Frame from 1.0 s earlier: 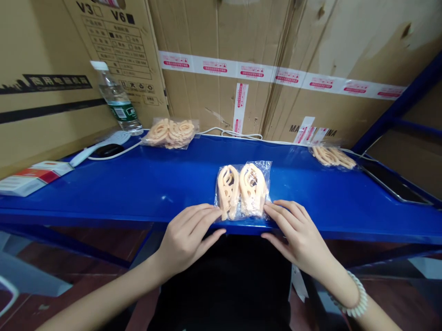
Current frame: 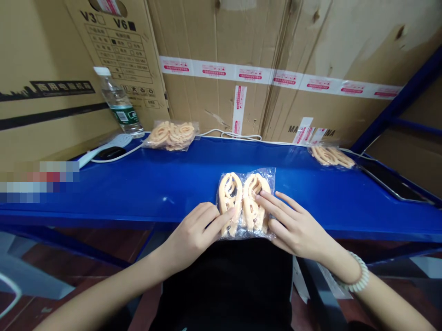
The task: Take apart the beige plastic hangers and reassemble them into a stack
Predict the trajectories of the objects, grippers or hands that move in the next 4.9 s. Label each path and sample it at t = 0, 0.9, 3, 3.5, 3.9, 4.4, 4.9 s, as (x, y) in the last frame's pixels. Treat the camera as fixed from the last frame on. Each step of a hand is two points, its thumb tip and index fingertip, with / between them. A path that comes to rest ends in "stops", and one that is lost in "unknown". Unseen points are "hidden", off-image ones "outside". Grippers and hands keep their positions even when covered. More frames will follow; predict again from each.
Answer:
clear bag of folded beige hangers: (245, 204) (251, 210) (334, 154) stops
left hand: (224, 224)/(235, 211) (233, 221)/(244, 220) (283, 162)/(286, 153) (192, 116)/(190, 107) (170, 125)/(155, 124) (172, 129)/(161, 130) (172, 129)/(164, 124)
right hand: (267, 228)/(270, 230) (275, 227)/(262, 214) (337, 133)/(342, 141) (246, 128)/(245, 130) (192, 123)/(195, 125) (183, 124)/(185, 128) (183, 124)/(185, 128)

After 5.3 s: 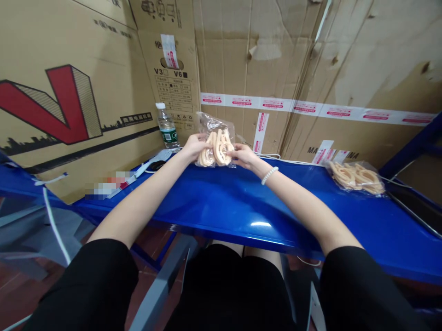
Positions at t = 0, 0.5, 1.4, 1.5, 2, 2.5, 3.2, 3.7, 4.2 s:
clear plastic hanger bag: (215, 143) (274, 176) (263, 194) (261, 190) (278, 176) (280, 170) (277, 155) (246, 128) hidden
left hand: (213, 147)/(209, 136) (254, 178)/(258, 178) (245, 177)/(243, 184) (242, 174)/(242, 181) (267, 148)/(266, 155) (270, 141)/(271, 147) (278, 129)/(279, 137) (232, 103)/(231, 109) unknown
right hand: (222, 154)/(227, 147) (267, 180)/(270, 172) (294, 194)/(284, 197) (292, 188)/(278, 185) (288, 177)/(280, 176) (285, 173)/(285, 184) (285, 174)/(282, 181) (285, 174)/(283, 180) (285, 174)/(282, 177)

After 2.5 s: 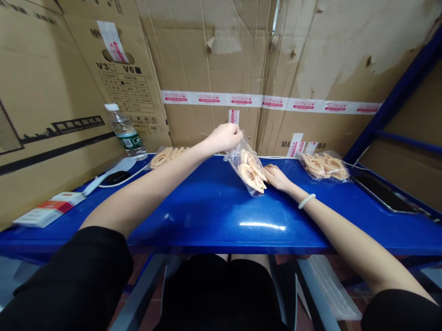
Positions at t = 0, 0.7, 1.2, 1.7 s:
clear plastic hanger bag: (249, 166) (244, 152) (213, 125) hidden
left hand: (238, 137)/(241, 143) (244, 124)/(246, 131) (193, 98)/(195, 106) unknown

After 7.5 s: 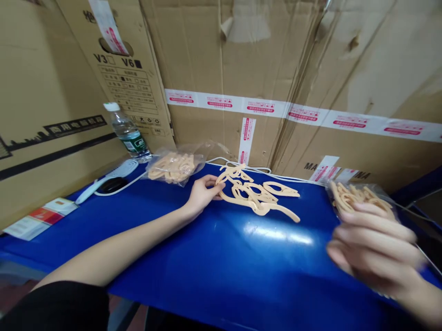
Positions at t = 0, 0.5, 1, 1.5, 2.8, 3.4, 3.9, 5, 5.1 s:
beige folding hanger: (235, 190) (240, 202) (235, 206) (240, 216) (248, 222) (249, 235) (232, 255) (222, 232) (221, 232)
beige hanger end piece: hidden hidden hidden hidden hidden hidden (296, 240) (282, 217) (286, 215)
left hand: (228, 184)/(222, 182) (235, 202)/(232, 199) (227, 203)/(226, 204) (228, 211)/(226, 187) (244, 222)/(241, 224) (248, 236)/(239, 239) (251, 247)/(237, 258) (230, 209)/(231, 213) (231, 209)/(231, 213)

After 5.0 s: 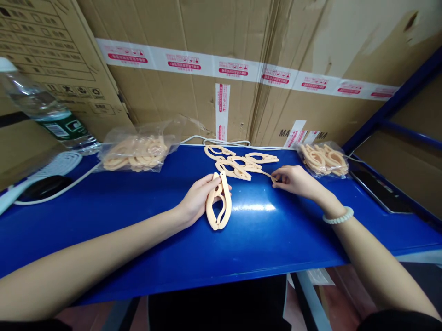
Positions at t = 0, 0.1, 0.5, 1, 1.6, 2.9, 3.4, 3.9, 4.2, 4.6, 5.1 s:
beige folding hanger: (219, 201) (219, 201) (220, 201) (219, 199) (225, 197) (218, 184) (218, 184) (226, 191) (221, 189) (225, 186) (233, 179)
bunch of folded beige hangers: (239, 162) (239, 162) (239, 162) (233, 153) stops
curved beige hanger arm: hidden hidden hidden hidden (230, 179) (253, 177) (257, 178) stops
beige hanger hook: hidden hidden hidden hidden hidden (227, 188) (226, 187) (234, 195) (242, 207) (240, 208) (227, 210)
left hand: (223, 178)/(225, 182) (224, 178)/(225, 182) (224, 177)/(225, 182) (222, 175)/(222, 179) (231, 178)/(230, 178) (224, 178)/(222, 178) (223, 179)/(221, 178) (233, 188)/(230, 183) (225, 182)/(225, 176) (228, 185)/(231, 179) (227, 185)/(233, 176)
right hand: (274, 183)/(271, 179) (280, 179)/(273, 176) (267, 170)/(267, 162) (229, 158)/(233, 147) (235, 214)/(232, 215) (264, 185)/(255, 194) (272, 186)/(258, 192) (252, 205)/(230, 201) (256, 207)/(235, 205) (249, 211)/(233, 183) (252, 182)/(250, 179)

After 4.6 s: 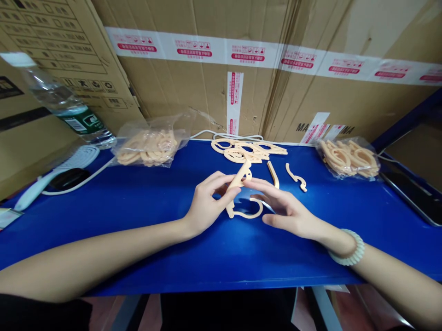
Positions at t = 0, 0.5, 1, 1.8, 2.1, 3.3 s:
beige folding hanger: (236, 187) (245, 180) (249, 201) (212, 199) (221, 194) (220, 188)
beige hanger end piece: hidden (272, 188) (272, 221) (292, 175) (288, 173) (288, 177)
beige hanger hook: (253, 211) (238, 213) (232, 226) (224, 204) (237, 194) (260, 200)
left hand: (240, 186)/(243, 179) (238, 185)/(245, 175) (244, 200)/(240, 204) (230, 175)/(234, 180) (225, 169)/(226, 172) (252, 221)/(241, 219)
right hand: (263, 216)/(246, 185) (266, 184)/(264, 180) (252, 202)/(256, 217) (296, 174)/(285, 179) (293, 176)/(277, 175) (249, 232)/(250, 222)

